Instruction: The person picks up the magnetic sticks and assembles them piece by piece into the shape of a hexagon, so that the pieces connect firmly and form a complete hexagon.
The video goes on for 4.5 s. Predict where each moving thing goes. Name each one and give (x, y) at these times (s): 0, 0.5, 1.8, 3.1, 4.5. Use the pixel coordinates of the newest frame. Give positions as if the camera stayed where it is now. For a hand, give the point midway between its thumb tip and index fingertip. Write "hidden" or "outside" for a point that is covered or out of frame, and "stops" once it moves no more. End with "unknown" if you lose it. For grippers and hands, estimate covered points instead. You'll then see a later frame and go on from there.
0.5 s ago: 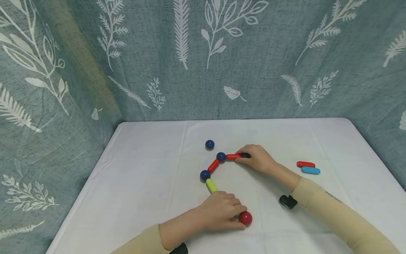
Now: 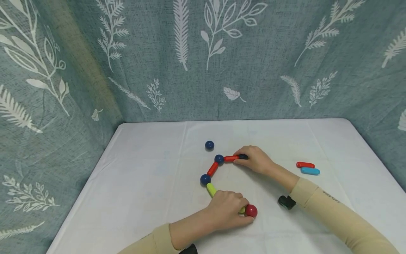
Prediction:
lime green magnetic stick: (241, 210) (242, 219) stops
chain of magnetic sticks and balls: (213, 169) (218, 160) (207, 182) (203, 191) (199, 195)
red magnetic stick: (305, 165) hidden (259, 160) (239, 162) (232, 163)
dark blue magnetic ball: (209, 145) (209, 145) (209, 145) (209, 145) (219, 146)
left hand: (241, 210) (233, 176) (230, 158) (219, 162) (218, 164)
right hand: (225, 159) (256, 153) (246, 160) (227, 162) (206, 148)

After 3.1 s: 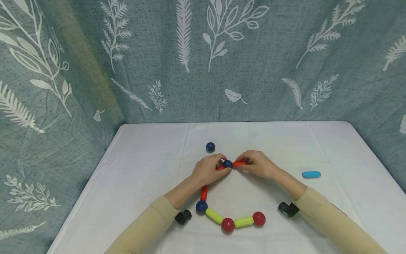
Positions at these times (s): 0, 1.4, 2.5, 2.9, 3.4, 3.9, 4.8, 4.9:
dark blue magnetic ball: (211, 147) (220, 147) (245, 163) stops
light blue magnetic stick: (311, 174) (311, 174) (311, 174) (311, 174) (307, 174) (302, 173) (258, 172) (257, 171)
left hand: (220, 164) (219, 166) (219, 165) (222, 165) (234, 164) stops
right hand: (228, 163) (207, 149) (233, 163) (234, 163) (265, 166) (286, 172) (246, 171) (246, 171)

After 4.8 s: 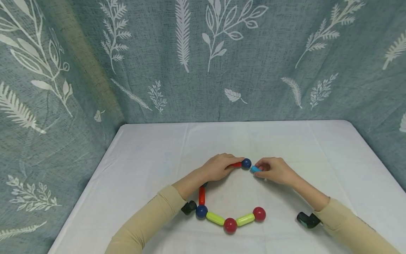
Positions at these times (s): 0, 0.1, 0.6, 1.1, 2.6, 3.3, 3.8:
red magnetic ball: (259, 214) (259, 214) (259, 214) (255, 212) (245, 194) (258, 193) (260, 191)
lime green magnetic stick: (245, 219) (245, 219) (245, 219) (245, 212) (231, 192) (244, 193) (245, 191)
chain of magnetic sticks and balls: (202, 196) (202, 196) (202, 197) (207, 178) (216, 161) (221, 159) hidden
red magnetic stick: (236, 165) (236, 165) (234, 166) (246, 161) (253, 165) (258, 159) hidden
dark blue magnetic ball: (246, 164) (246, 164) (246, 164) (258, 163) (263, 173) (265, 167) hidden
light blue magnetic stick: (257, 171) (256, 170) (256, 171) (267, 176) (256, 183) (263, 180) hidden
left hand: (231, 163) (231, 162) (242, 190) (239, 209) (214, 163) (212, 164) unknown
right hand: (246, 170) (245, 170) (239, 163) (246, 162) (245, 168) (251, 162) unknown

